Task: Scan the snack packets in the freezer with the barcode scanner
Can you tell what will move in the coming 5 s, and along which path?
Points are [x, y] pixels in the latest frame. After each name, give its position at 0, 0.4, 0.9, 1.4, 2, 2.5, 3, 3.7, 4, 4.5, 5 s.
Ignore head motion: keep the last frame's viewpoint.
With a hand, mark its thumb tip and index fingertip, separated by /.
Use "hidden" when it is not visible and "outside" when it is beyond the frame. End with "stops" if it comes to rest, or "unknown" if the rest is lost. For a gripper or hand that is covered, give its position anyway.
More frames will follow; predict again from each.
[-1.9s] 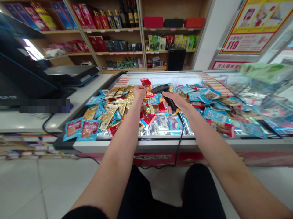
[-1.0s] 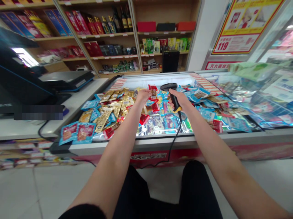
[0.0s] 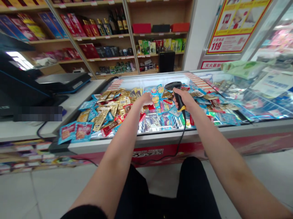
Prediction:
black and yellow barcode scanner: [177, 92] [157, 93] [155, 92] [154, 93] [153, 94] [154, 94] [175, 89] [187, 90] [168, 94] [155, 94] [156, 92]
small red snack packet: hidden [141, 106] [140, 93] [138, 90] [138, 90] [139, 91] [155, 91] [170, 95] hidden hidden hidden
small red snack packet: hidden hidden hidden hidden hidden hidden hidden hidden hidden [141, 114] [148, 99]
left hand: [150, 105]/[153, 99] [145, 108]/[143, 101] [141, 94]/[139, 95] [139, 92]/[137, 92] unknown
right hand: [173, 88]/[174, 94] [152, 90]/[155, 95] [151, 88]/[153, 93] [150, 90]/[153, 95] [150, 91]/[152, 97] [151, 91]/[153, 97] [172, 83]/[172, 90] [184, 84]/[183, 91] [164, 90]/[166, 96] [152, 91]/[154, 96] [151, 87]/[154, 93]

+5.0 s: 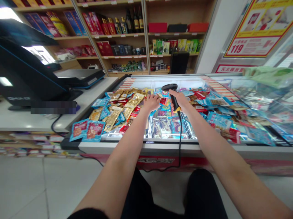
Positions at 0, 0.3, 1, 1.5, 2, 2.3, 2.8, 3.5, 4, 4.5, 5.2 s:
black and yellow barcode scanner: [173, 95] [172, 94] [174, 93] [174, 93] [173, 95] [174, 95] [174, 95] [176, 94] [198, 92] [215, 93] [174, 96]
small red snack packet: [161, 101] [160, 100] [155, 86] [154, 86] [155, 87] [155, 87] [155, 88] [156, 88] [174, 90] [190, 96] hidden
left hand: [158, 99]/[160, 97] [157, 102]/[156, 97] [154, 90]/[155, 89] [153, 90]/[154, 91] [153, 91]/[154, 91] [153, 91]/[154, 91] [153, 91]/[154, 91] [154, 92]/[155, 90] [174, 92]/[174, 91] [185, 96]/[187, 95] [155, 101]/[151, 97]
right hand: [168, 90]/[170, 95] [168, 89]/[171, 96] [170, 87]/[171, 93] [171, 89]/[173, 96] [169, 91]/[172, 98] [170, 91]/[172, 98] [170, 91]/[173, 98] [172, 90]/[174, 97] [196, 85]/[195, 93] [213, 86]/[211, 94] [171, 91]/[173, 98]

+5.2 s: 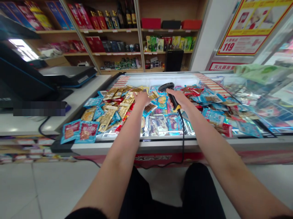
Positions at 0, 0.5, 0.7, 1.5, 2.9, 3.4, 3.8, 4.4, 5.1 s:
black and yellow barcode scanner: [170, 94] [173, 92] [174, 91] [174, 90] [180, 92] [211, 90] [213, 93] [172, 93] [170, 93]
gold snack packet: [152, 95] [157, 94] [157, 93] [155, 90] [159, 92] [184, 86] [189, 91] stops
small blue snack packet: [150, 108] [150, 108] [150, 108] [150, 108] [150, 108] [150, 108] [150, 108] [147, 111] [155, 98]
left hand: [151, 99]/[147, 96] [149, 95]/[153, 90] unknown
right hand: [166, 89]/[169, 96] [170, 88]/[171, 94] [170, 87]/[172, 94] [171, 85]/[172, 93] [177, 87]/[178, 94] [209, 83]/[206, 92] [211, 85]/[208, 94] [168, 89]/[170, 95] [166, 89]/[167, 96]

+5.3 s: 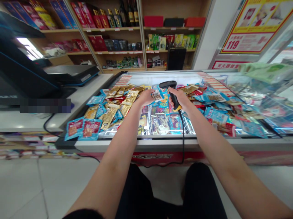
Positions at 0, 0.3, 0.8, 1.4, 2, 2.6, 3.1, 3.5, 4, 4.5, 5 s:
black and yellow barcode scanner: [172, 92] [173, 90] [172, 91] [171, 93] [178, 94] [209, 89] [203, 90] [175, 92] [163, 91] stops
small blue snack packet: [156, 95] [155, 92] [152, 91] [151, 90] [157, 91] [190, 90] [189, 96] stops
small red snack packet: hidden hidden hidden hidden hidden hidden hidden hidden [154, 101] [150, 94] [145, 90]
right hand: [168, 87]/[170, 94] [168, 85]/[170, 93] [167, 87]/[170, 94] [168, 89]/[169, 95] [174, 90]/[176, 96] [208, 83]/[205, 91] [200, 83]/[199, 91] [171, 86]/[172, 93] [159, 85]/[160, 92] [160, 85]/[162, 93] [160, 86]/[162, 94]

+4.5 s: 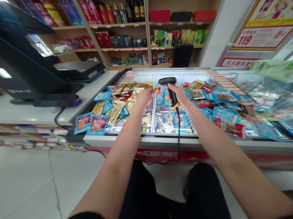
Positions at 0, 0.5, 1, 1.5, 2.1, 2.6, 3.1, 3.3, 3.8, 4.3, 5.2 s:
black and yellow barcode scanner: [171, 89] [171, 88] [174, 87] [173, 88] [173, 88] [172, 88] [186, 87] [192, 87] [206, 91] [173, 92] [165, 90]
small red snack packet: [156, 91] [151, 87] [154, 95] [154, 89] [150, 87] [150, 86] [158, 93] [166, 92] [186, 109] hidden hidden
left hand: [153, 94]/[152, 94] [149, 90]/[149, 94] [158, 99]/[155, 98] [154, 95]/[151, 90] [148, 92]/[148, 89] [148, 91]/[148, 89] [157, 94]/[156, 93] [166, 93]/[164, 91] [185, 106]/[183, 102] [152, 92]/[151, 90] [147, 91]/[142, 87]

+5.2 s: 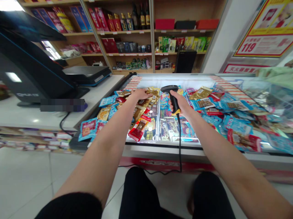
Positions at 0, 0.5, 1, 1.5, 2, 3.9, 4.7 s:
black and yellow barcode scanner: [173, 96] [176, 97] [175, 97] [175, 97] [176, 96] [181, 97] [182, 96]
large blue and red snack packet: [100, 129] [101, 130] [102, 132] [104, 133] [115, 124] [115, 133] [115, 133]
left hand: [153, 97]/[148, 92] [128, 86]/[119, 85] [139, 96]/[133, 96] [106, 110]/[96, 108] [121, 105]/[119, 101] unknown
right hand: [170, 90]/[170, 97] [174, 91]/[174, 99] [173, 92]/[173, 98] [173, 91]/[172, 98] [174, 91]/[174, 98] [179, 92]/[182, 101] [179, 92]/[182, 101]

